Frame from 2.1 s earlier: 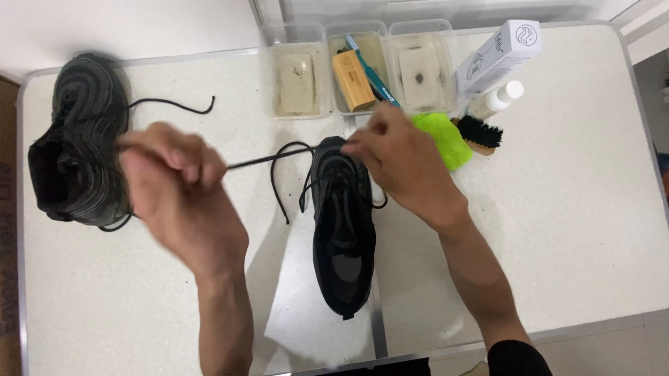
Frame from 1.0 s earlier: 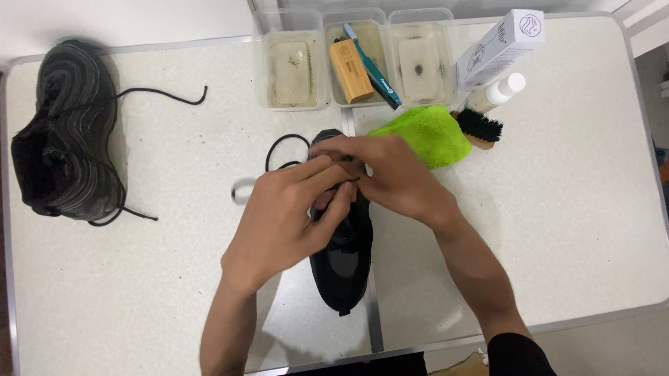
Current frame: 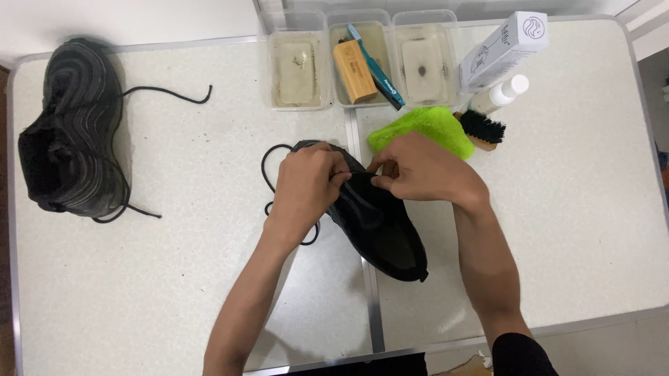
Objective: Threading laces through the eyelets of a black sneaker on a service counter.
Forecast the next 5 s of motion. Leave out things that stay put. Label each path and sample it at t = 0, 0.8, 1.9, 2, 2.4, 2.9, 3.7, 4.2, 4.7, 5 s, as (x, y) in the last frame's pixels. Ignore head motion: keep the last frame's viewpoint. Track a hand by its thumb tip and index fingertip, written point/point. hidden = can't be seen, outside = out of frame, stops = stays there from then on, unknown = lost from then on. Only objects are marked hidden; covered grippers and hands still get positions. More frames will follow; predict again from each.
black sneaker: (363, 212) (365, 208) (353, 204) stops
black shoelace: (272, 178) (271, 178) (269, 176) (269, 176) (269, 176) (269, 176) (270, 170) stops
left hand: (345, 177)/(344, 175) (351, 177)/(358, 171) (352, 165)/(356, 150) (354, 165)/(355, 159) (357, 167)/(358, 164) (352, 170)/(360, 156) (357, 167)/(366, 163) (335, 180)/(347, 146) (338, 175)/(348, 148) (342, 175)/(349, 144)
right hand: (371, 183)/(367, 178) (377, 182)/(376, 182) (360, 178)/(360, 172) (360, 178)/(361, 173) (360, 179)/(361, 174) (362, 177)/(360, 173) (361, 184)/(363, 169) (357, 180)/(355, 165) (358, 172)/(371, 180) (370, 165)/(387, 179)

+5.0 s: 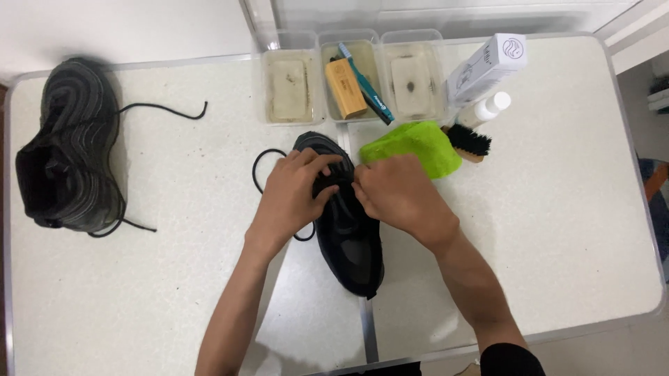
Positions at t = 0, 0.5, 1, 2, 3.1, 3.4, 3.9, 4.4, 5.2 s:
black shoelace: (259, 182) (255, 163) (254, 187) (326, 195) (289, 173) (313, 188) (350, 210) (313, 232) (303, 199)
left hand: (333, 189)/(339, 159) (328, 180)/(325, 167) (361, 221)/(315, 134) (321, 223)/(296, 169) (306, 188)/(308, 135) (346, 204)/(330, 147) (325, 208)/(316, 161) (328, 207)/(296, 155) (334, 222)/(320, 182)
right hand: (360, 179)/(376, 193) (347, 185)/(350, 170) (344, 188)/(351, 183) (355, 184)/(372, 144) (346, 211)/(364, 192) (378, 210)/(368, 194) (400, 225)/(374, 214) (349, 225)/(342, 169) (340, 210)/(333, 208)

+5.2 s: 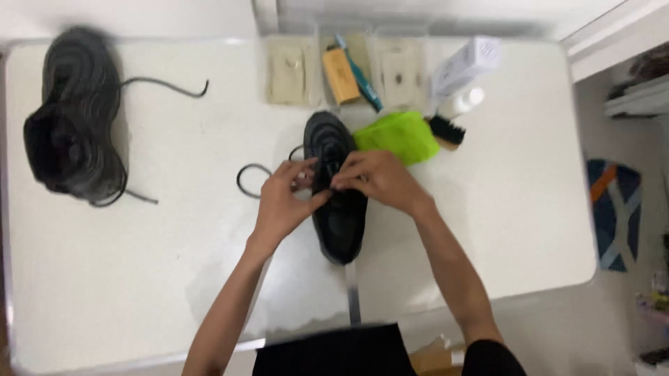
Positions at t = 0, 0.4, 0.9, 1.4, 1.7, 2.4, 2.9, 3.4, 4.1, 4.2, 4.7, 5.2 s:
black shoelace: (303, 172) (345, 166) (334, 160) (336, 161) (329, 163) (330, 161) (334, 164) (333, 165) (328, 161) (328, 160) (319, 160) (320, 162)
left hand: (328, 196)/(317, 160) (318, 186)/(317, 162) (316, 176)/(315, 165) (321, 192)/(312, 172) (321, 191)/(311, 177) (319, 189)/(312, 178) (314, 185)/(310, 175) (309, 181)/(310, 173) (311, 182)/(309, 171) (327, 188)/(312, 167) (315, 181)/(313, 170) (311, 172)/(313, 170)
right hand: (335, 183)/(329, 181) (408, 104)/(396, 103) (375, 148)/(385, 149) (374, 139)/(346, 106) (331, 150)/(325, 151) (341, 140)/(330, 137) (357, 159)/(349, 162) (353, 170)/(350, 167) (354, 138)/(348, 141) (349, 139)/(344, 143) (338, 146)/(334, 156) (351, 143)/(347, 150)

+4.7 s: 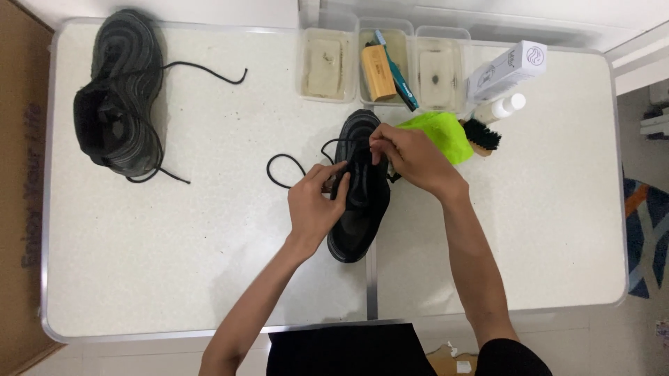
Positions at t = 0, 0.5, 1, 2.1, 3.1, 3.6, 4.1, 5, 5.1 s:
black sneaker: (360, 188) (359, 188) (362, 191) (362, 190) (367, 186) (362, 195) (361, 193) (369, 200) (367, 201)
black shoelace: (353, 155) (353, 157) (337, 165) (336, 163) (389, 165) (406, 189) (402, 189) (363, 199) (372, 192)
left hand: (348, 175)/(347, 164) (345, 166)/(346, 164) (339, 175)/(346, 169) (339, 171)/(344, 167) (339, 179)/(340, 169) (340, 185)/(348, 171) (341, 185)/(350, 183) (362, 202)/(375, 204) (370, 195)/(373, 201)
right hand: (375, 142)/(369, 152) (387, 140)/(382, 147) (346, 153)/(346, 156) (348, 162)/(336, 162) (457, 163)/(442, 157) outside outside (372, 200)/(366, 160) (382, 191)/(372, 154)

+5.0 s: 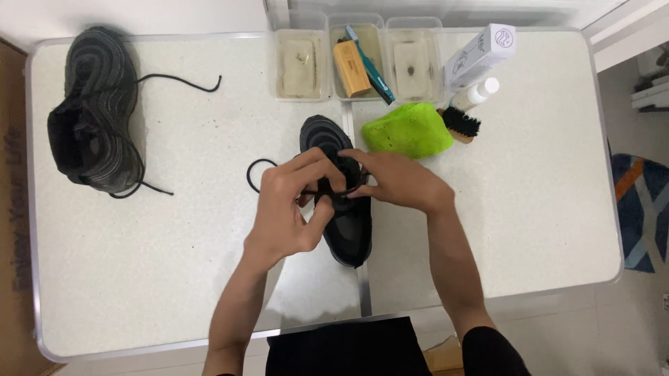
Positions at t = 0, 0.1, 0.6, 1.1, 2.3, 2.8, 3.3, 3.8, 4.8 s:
black shoelace: (329, 192) (338, 185) (344, 141) (370, 149) (331, 135) (325, 134) (267, 177) (299, 165) (299, 182)
left hand: (329, 195)/(341, 196) (336, 188)/(341, 193) (370, 149)/(349, 99) (354, 151)/(366, 139) (357, 130)/(358, 114) (347, 141)/(349, 134) (341, 166)/(343, 162) (323, 156)/(323, 151) (294, 122)/(297, 119)
right hand: (349, 193)/(341, 154) (358, 183)/(346, 147) (359, 150)/(332, 133) (375, 138)/(355, 113) (360, 123)/(363, 116) (363, 185)/(368, 185) (361, 170)/(351, 164) (363, 170)/(349, 165) (350, 187)/(341, 139)

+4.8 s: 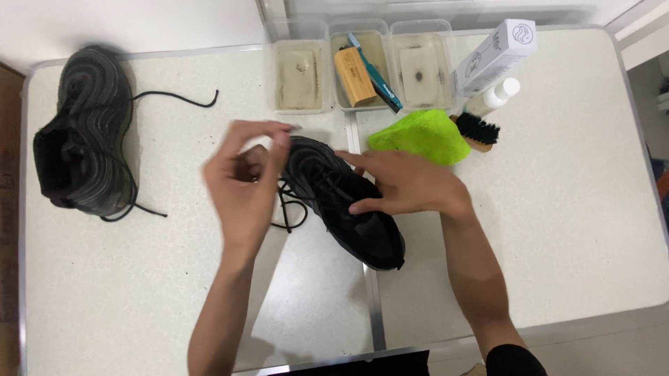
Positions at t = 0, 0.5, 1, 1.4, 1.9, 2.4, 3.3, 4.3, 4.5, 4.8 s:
black sneaker: (345, 204) (342, 201) (349, 191) (348, 190) (356, 189) stops
black shoelace: (291, 204) (285, 213) (295, 182) (292, 188) (312, 168) (312, 157) (267, 194) stops
left hand: (283, 134)/(286, 131) (97, 161)/(101, 163) (290, 132)/(291, 129) (248, 125)/(254, 121) (287, 123)/(289, 124) (311, 126)/(316, 127) (361, 167)/(360, 165) (359, 168)/(360, 168) (354, 165)/(359, 166) (360, 160)/(364, 163)
right hand: (353, 206)/(342, 153) (353, 197)/(336, 152) (361, 177)/(333, 141) (345, 215)/(344, 200) (361, 142)/(361, 124) (354, 130)/(355, 113) (363, 196)/(366, 163) (365, 193)/(369, 170) (362, 191)/(372, 173) (363, 192)/(374, 177)

